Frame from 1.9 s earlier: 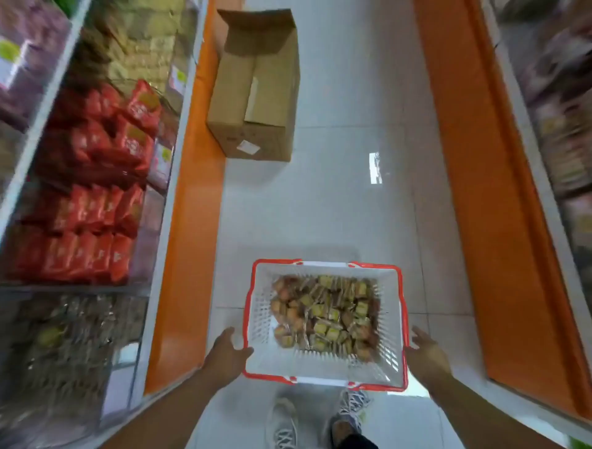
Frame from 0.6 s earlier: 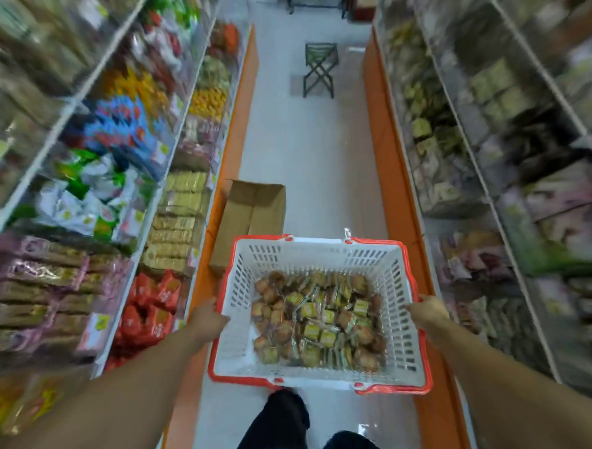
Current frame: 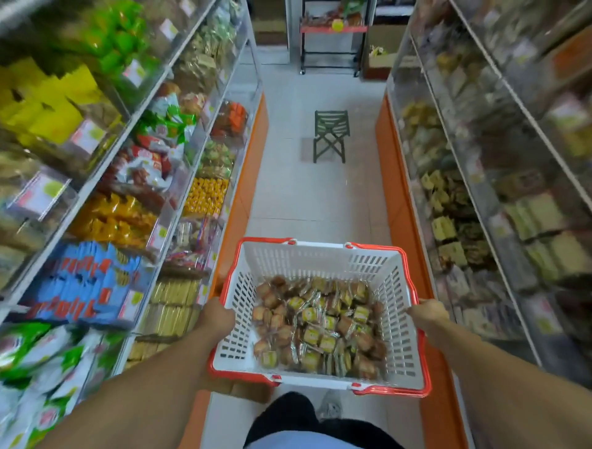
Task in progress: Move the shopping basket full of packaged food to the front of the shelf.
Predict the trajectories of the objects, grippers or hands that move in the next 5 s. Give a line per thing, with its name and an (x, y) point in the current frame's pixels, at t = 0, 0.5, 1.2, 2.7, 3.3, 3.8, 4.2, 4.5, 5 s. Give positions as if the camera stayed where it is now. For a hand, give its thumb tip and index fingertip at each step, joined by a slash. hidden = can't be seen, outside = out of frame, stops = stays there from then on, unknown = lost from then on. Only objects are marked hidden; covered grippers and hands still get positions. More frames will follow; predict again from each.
white shopping basket with red rim: (320, 316) (324, 195) (320, 105) (293, 49) (287, 75) (288, 118) (285, 128) (285, 127) (283, 122)
left hand: (227, 312)/(225, 307) (251, 200)/(239, 196) (265, 113)/(258, 118) (271, 76)/(267, 83) (281, 95)/(282, 102) (286, 138)/(285, 142) (281, 148)/(280, 151) (279, 145)/(277, 153) (282, 134)/(281, 134)
right hand: (410, 313)/(417, 308) (387, 181)/(392, 185) (365, 90)/(371, 94) (310, 25)/(310, 29) (290, 56)/(291, 59) (289, 99)/(290, 101) (285, 110)/(285, 113) (283, 109)/(283, 111) (278, 122)/(276, 124)

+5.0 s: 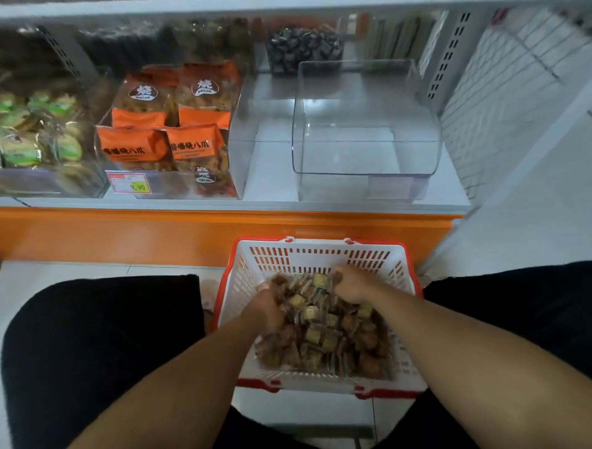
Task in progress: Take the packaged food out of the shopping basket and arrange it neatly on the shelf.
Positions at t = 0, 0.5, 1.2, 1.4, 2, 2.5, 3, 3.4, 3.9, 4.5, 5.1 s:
bunch of small wrapped cakes: hidden hidden (316, 279) (322, 257) (343, 120) (344, 121) (325, 121) (318, 123) (321, 121) (314, 117) (314, 117)
bunch of small wrapped cakes: hidden hidden (299, 280) (303, 262) (306, 132) (315, 129) (331, 140) (326, 138) (328, 139) (328, 134) (341, 118)
left hand: (284, 307)/(288, 304) (299, 294)/(297, 272) (299, 281)/(307, 279) (313, 257)/(311, 257) (320, 99)/(331, 119) (318, 104)/(329, 114) (331, 123)/(339, 123) (330, 130)/(335, 129) (331, 133)/(337, 133) (327, 110)/(333, 116) (332, 139)/(327, 115)
right hand: (333, 289)/(326, 284) (302, 284)/(313, 284) (312, 290)/(307, 283) (321, 269)/(314, 264) (344, 131)/(330, 103) (337, 111)/(331, 100) (318, 116)/(325, 106) (313, 104)/(313, 106) (331, 123)/(337, 110) (321, 75)/(327, 95) (357, 107)/(355, 98)

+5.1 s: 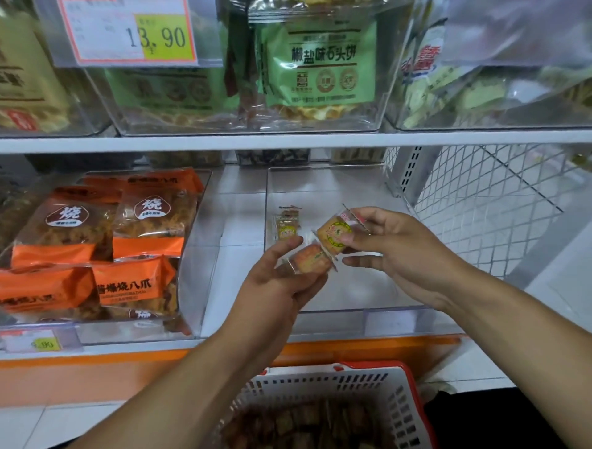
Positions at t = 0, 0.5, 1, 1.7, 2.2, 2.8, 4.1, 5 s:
bunch of small wrapped cakes: (322, 247) (329, 263) (330, 262) (306, 241) (292, 235) (292, 236) (289, 250) (289, 250)
left hand: (314, 274)/(305, 241) (308, 275)/(313, 273) (308, 252)/(294, 229) (345, 311)/(329, 277) (338, 313)/(332, 283) (336, 314)/(335, 280) outside outside
right hand: (341, 237)/(336, 223) (348, 259)/(327, 252) (343, 258)/(327, 233) (297, 255)/(305, 235) (299, 228)/(293, 224) (286, 246)/(302, 220) outside outside

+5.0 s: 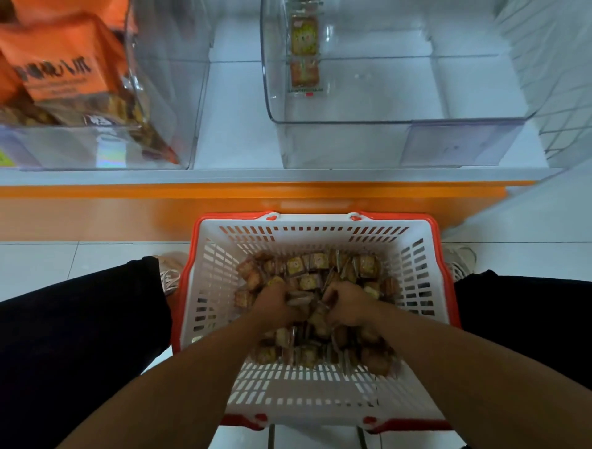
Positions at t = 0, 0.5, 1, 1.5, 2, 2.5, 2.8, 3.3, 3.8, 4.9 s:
bunch of small wrapped cakes: (327, 301) (316, 292) outside (362, 61) outside outside (406, 0) (361, 30) (363, 9) (366, 39)
bunch of small wrapped cakes: (298, 301) (277, 289) (208, 31) (279, 38) (250, 16) (274, 33) (275, 21) (258, 14) (262, 37) (291, 78)
left hand: (306, 312)/(303, 306) (282, 293)/(297, 292) (247, 73)/(274, 18) outside/(310, 9) outside (296, 8)/(295, 7) outside outside outside/(314, 2) (315, 50)/(332, 46)
right hand: (326, 318)/(325, 305) (323, 308)/(314, 283) (349, 27)/(321, 11) (347, 101)/(316, 32) outside outside outside (375, 20)/(337, 47) outside/(331, 28) (378, 40)/(330, 40)

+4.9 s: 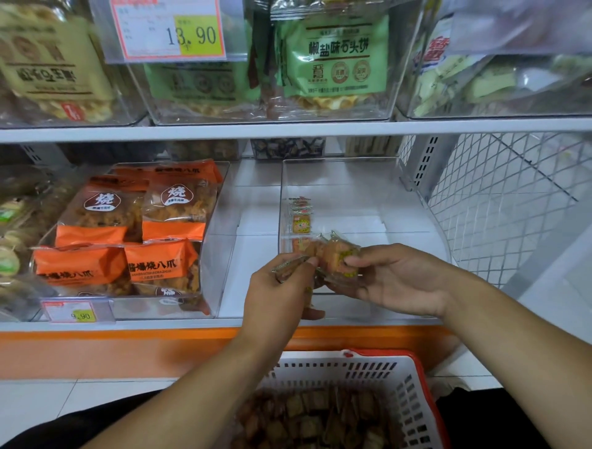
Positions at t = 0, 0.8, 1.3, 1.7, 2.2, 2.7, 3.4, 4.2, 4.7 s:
bunch of small wrapped cakes: (337, 259) (310, 263) (305, 254) (306, 242) (303, 242) (303, 239) stops
bunch of small wrapped cakes: (296, 273) (295, 276) (296, 276) (300, 277) (300, 272) (298, 272) (285, 265) (338, 235) (302, 262)
left hand: (310, 260)/(319, 256) (312, 274)/(309, 291) (311, 273)/(304, 292) (313, 275)/(308, 291) (312, 275)/(308, 287) (318, 272)/(311, 284) (251, 213)/(318, 240) (323, 273)/(318, 245) (329, 334)/(335, 274)
right hand: (342, 263)/(318, 254) (311, 290)/(298, 274) (302, 284)/(292, 249) (302, 262)/(300, 227) (300, 253)/(316, 203) (304, 254)/(315, 222) (287, 276)/(290, 247) (327, 250)/(331, 228) (300, 275)/(314, 239)

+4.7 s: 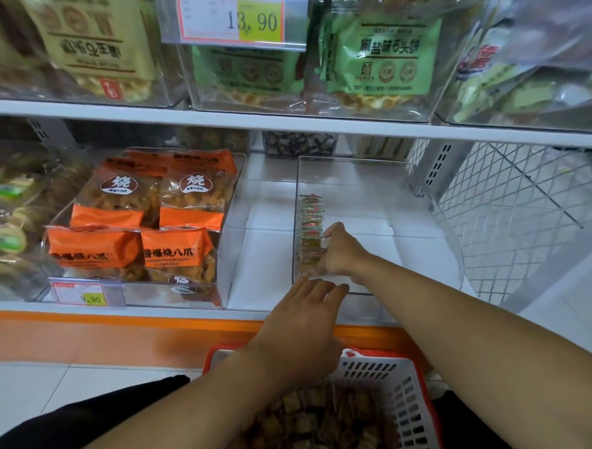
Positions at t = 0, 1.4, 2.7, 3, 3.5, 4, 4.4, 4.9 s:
bunch of small wrapped cakes: hidden hidden hidden hidden hidden (310, 394) (327, 358) (347, 288)
bunch of small wrapped cakes: hidden hidden hidden hidden hidden (280, 412) (289, 362) (306, 338)
left hand: (343, 332)/(351, 273) (346, 336)/(356, 296) outside/(281, 418) outside/(282, 422) (292, 444)/(291, 427) (289, 411)/(286, 414) (303, 345)/(328, 355) (320, 308)/(345, 320)
right hand: (311, 272)/(326, 237) (327, 244)/(334, 200) (318, 435)/(297, 388) (300, 418)/(283, 391) (302, 443)/(299, 424) (319, 403)/(304, 402) (318, 376)/(308, 350) (342, 299)/(328, 267)

